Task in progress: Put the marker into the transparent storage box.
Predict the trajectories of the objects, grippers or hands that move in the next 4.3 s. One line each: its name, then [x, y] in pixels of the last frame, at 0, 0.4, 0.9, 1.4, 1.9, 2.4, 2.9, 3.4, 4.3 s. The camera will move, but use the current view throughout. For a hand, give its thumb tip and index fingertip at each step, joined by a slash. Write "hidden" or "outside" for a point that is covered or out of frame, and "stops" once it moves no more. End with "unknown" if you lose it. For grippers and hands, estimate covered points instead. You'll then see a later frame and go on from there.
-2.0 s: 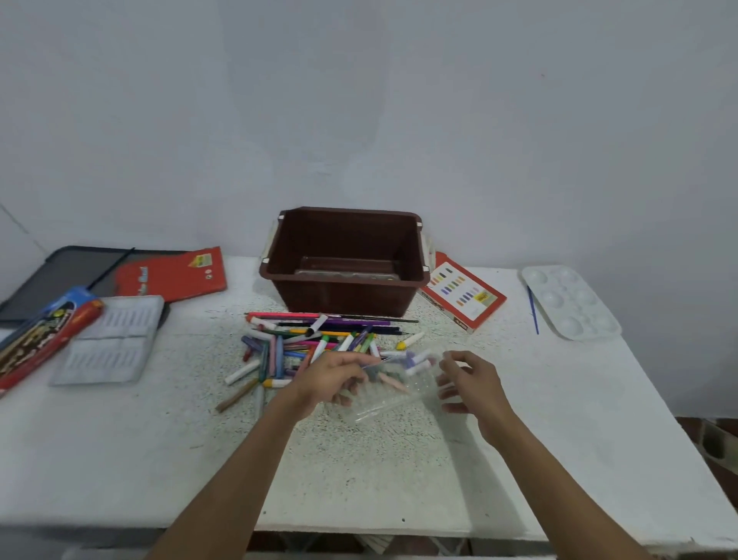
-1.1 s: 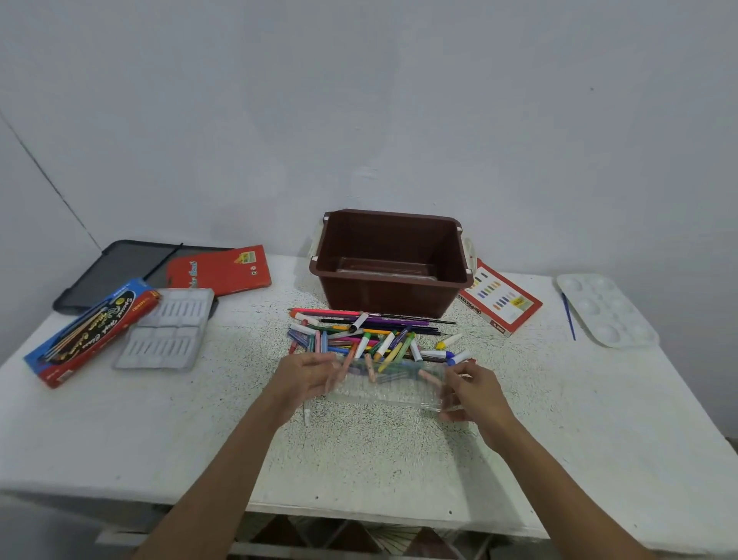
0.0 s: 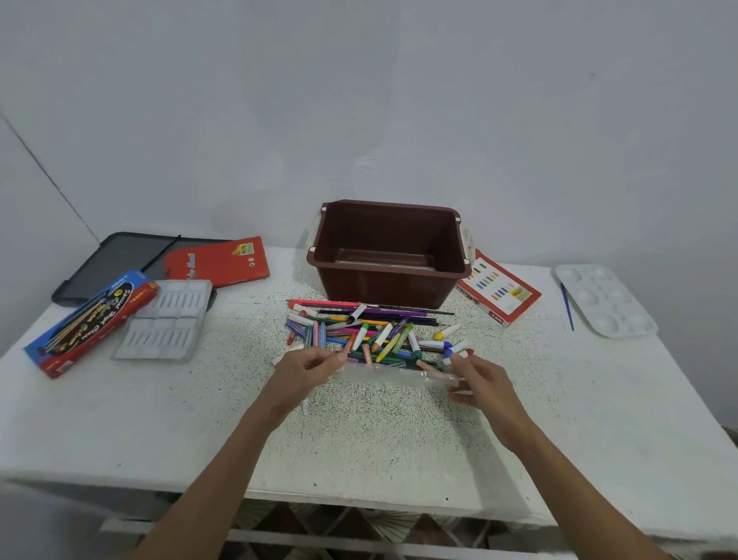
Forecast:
transparent plastic marker tray: [395, 372] [386, 397] [389, 400] stops
white marker with blue cap: [457, 348] [457, 348] [457, 348] [457, 348] [452, 350] [454, 344] [446, 396] [441, 404] [439, 402]
left hand: [342, 356]/[345, 365] [360, 412]/[357, 373] [358, 421]/[347, 387] [365, 423]/[372, 390] [373, 425]/[372, 395] [372, 417]/[373, 393] [373, 418]/[373, 384] stops
right hand: [453, 355]/[444, 373] [438, 397]/[439, 401] [440, 410]/[436, 397] [438, 408]/[437, 405] [459, 355]/[449, 341] [452, 351]/[451, 344] [447, 387]/[450, 385] [439, 391]/[440, 386] [436, 400]/[433, 390]

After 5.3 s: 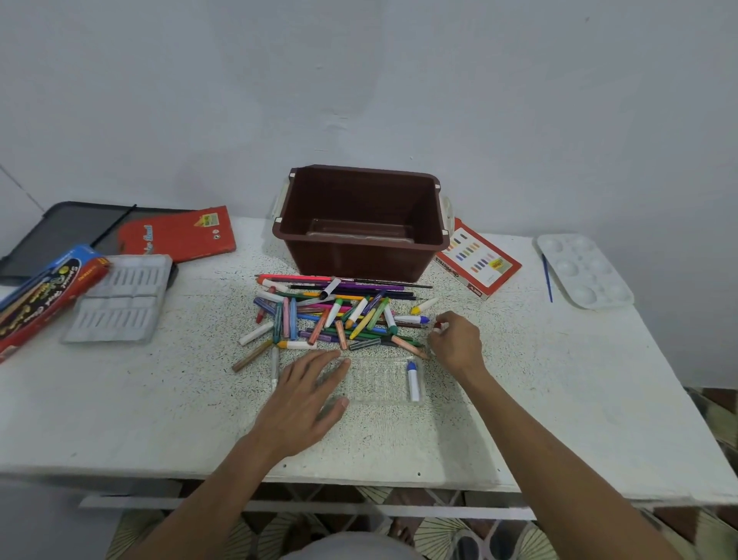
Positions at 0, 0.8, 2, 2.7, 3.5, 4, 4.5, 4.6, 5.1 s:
white marker with red cap: [437, 330] [408, 364] [402, 385] stops
white marker with yellow cap: [423, 306] [423, 306] [423, 306] [421, 308] [416, 314] [405, 352] [396, 373] [396, 376] [395, 382]
right hand: [435, 333]/[439, 319] [407, 358]/[403, 341] [418, 328]/[416, 320] [438, 316]/[422, 298] [417, 312]/[418, 298] [409, 345]/[399, 331] [395, 370]/[388, 349] [396, 371]/[389, 350] [397, 381]/[391, 359]

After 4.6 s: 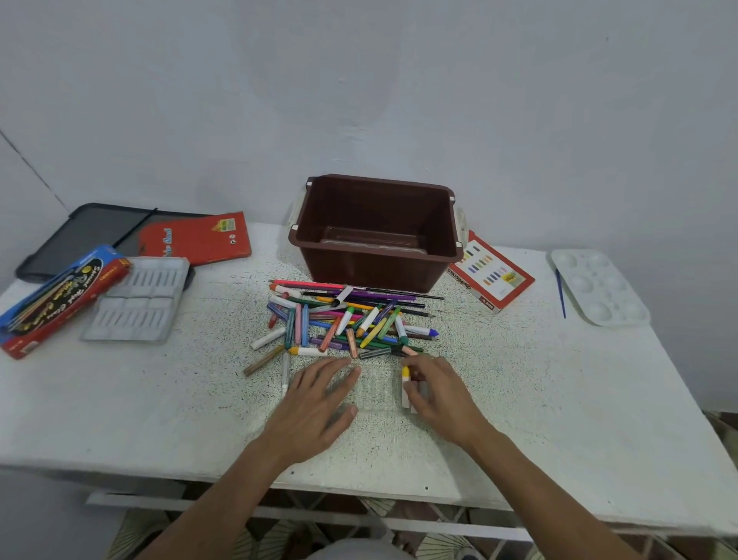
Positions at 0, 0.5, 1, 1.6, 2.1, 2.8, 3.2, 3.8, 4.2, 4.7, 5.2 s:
white marker with purple cap: [421, 331] [421, 331] [421, 331] [421, 332] [423, 334] [400, 385] [397, 393] stops
left hand: [354, 404]/[356, 369] [354, 404]/[355, 367] [354, 404]/[355, 370] [354, 405]/[356, 369] [354, 404]/[356, 369] [353, 404]/[355, 368] [353, 404]/[354, 367] [354, 403]/[355, 367] [350, 398]/[354, 364] [295, 374]/[301, 349] [310, 349]/[315, 335]
right hand: [406, 381]/[399, 360] [407, 392]/[401, 369] [419, 362]/[416, 352] [433, 332]/[434, 328] [436, 330]/[427, 320] [401, 374]/[394, 370] [397, 384]/[394, 364] [397, 391]/[397, 379] [396, 406]/[403, 373] [397, 416]/[405, 373] [397, 415]/[401, 377]

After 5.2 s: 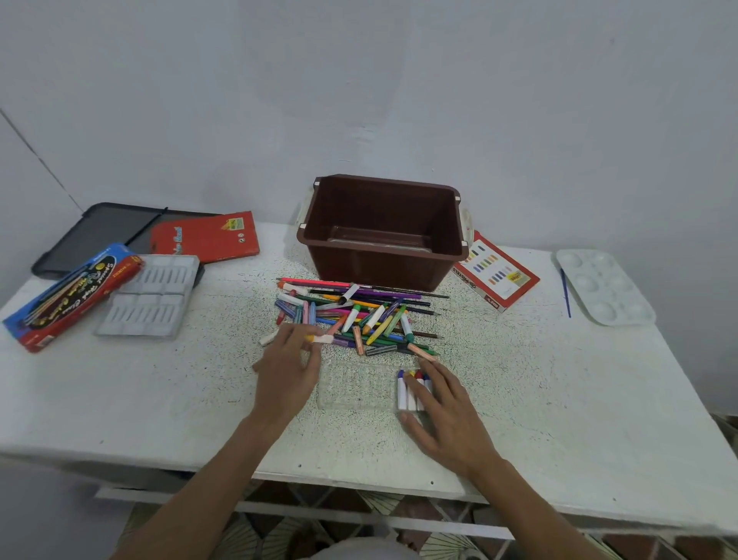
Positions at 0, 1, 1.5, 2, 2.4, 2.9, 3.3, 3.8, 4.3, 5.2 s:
white marker with orange-yellow cap: [318, 338] [392, 381] [395, 389] stops
white marker with dark green cap: [406, 327] [406, 327] [406, 327] [406, 327] [406, 327] [408, 321] [404, 319] [385, 368] [385, 389] [384, 387]
left hand: [317, 345]/[322, 331] [391, 377]/[391, 358] [399, 383]/[399, 359] [398, 390]/[397, 366] [385, 354]/[389, 344] [397, 327]/[428, 317] [413, 323]/[413, 313] [392, 363]/[387, 346] [389, 382]/[386, 360] [369, 355]/[369, 348]

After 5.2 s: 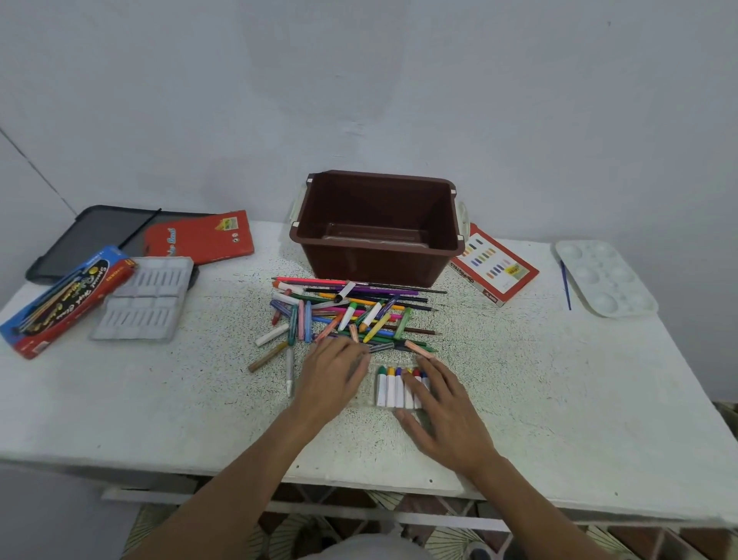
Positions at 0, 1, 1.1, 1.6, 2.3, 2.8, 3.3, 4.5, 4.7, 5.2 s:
white marker with ochre cap: [370, 315] [370, 313] [362, 326] [369, 382] stops
white marker with light green cap: [347, 316] [347, 316] [347, 316] [347, 316] [347, 316] [347, 316] [348, 309] [364, 379] [364, 383] [364, 387]
left hand: [365, 353]/[365, 346] [362, 318]/[362, 313] [358, 326]/[361, 315] [371, 371]/[367, 356] [373, 382]/[375, 360] [365, 364]/[365, 353] [343, 325]/[349, 313] [363, 379]/[369, 354] [363, 381]/[368, 354] [363, 386]/[366, 358]

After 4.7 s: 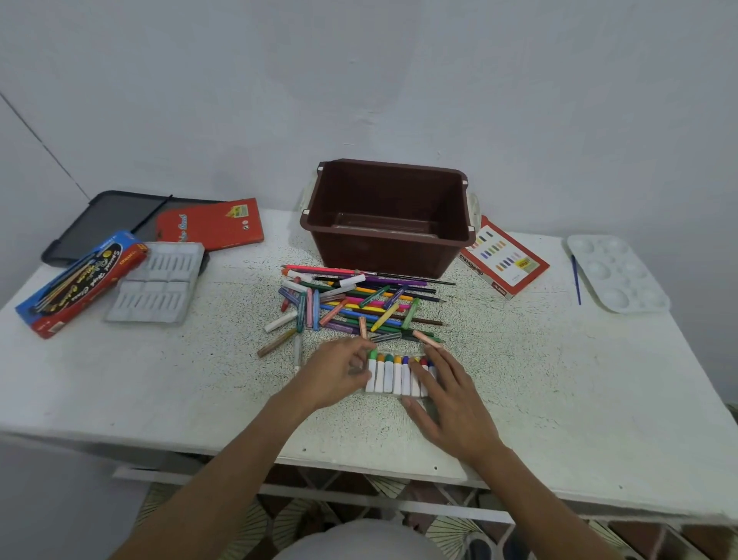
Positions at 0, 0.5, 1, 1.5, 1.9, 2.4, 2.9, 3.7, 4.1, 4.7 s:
white marker with black cap: [349, 282] [349, 282] [349, 282] [351, 279] [359, 279] [349, 348] [360, 372] stops
left hand: [371, 369]/[376, 342] [370, 374]/[373, 347] [352, 318]/[355, 311] [345, 281]/[344, 271] [356, 283]/[358, 274] [344, 352]/[338, 338] [361, 360]/[364, 343] [361, 367]/[362, 352] [304, 329]/[307, 319] [283, 312]/[281, 296]

